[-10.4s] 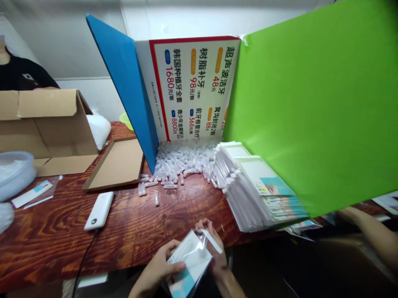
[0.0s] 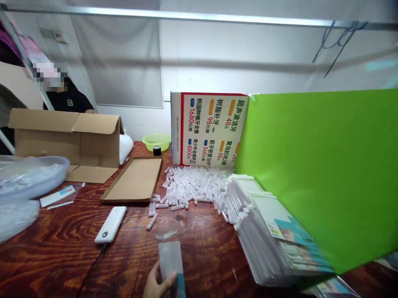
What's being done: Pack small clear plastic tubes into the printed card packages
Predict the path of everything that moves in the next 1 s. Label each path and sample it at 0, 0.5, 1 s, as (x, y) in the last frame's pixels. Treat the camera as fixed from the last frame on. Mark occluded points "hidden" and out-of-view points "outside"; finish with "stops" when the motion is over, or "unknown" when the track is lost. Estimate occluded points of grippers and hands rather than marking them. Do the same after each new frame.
printed card package in clear sleeve: (171, 267) (175, 266) (180, 266)

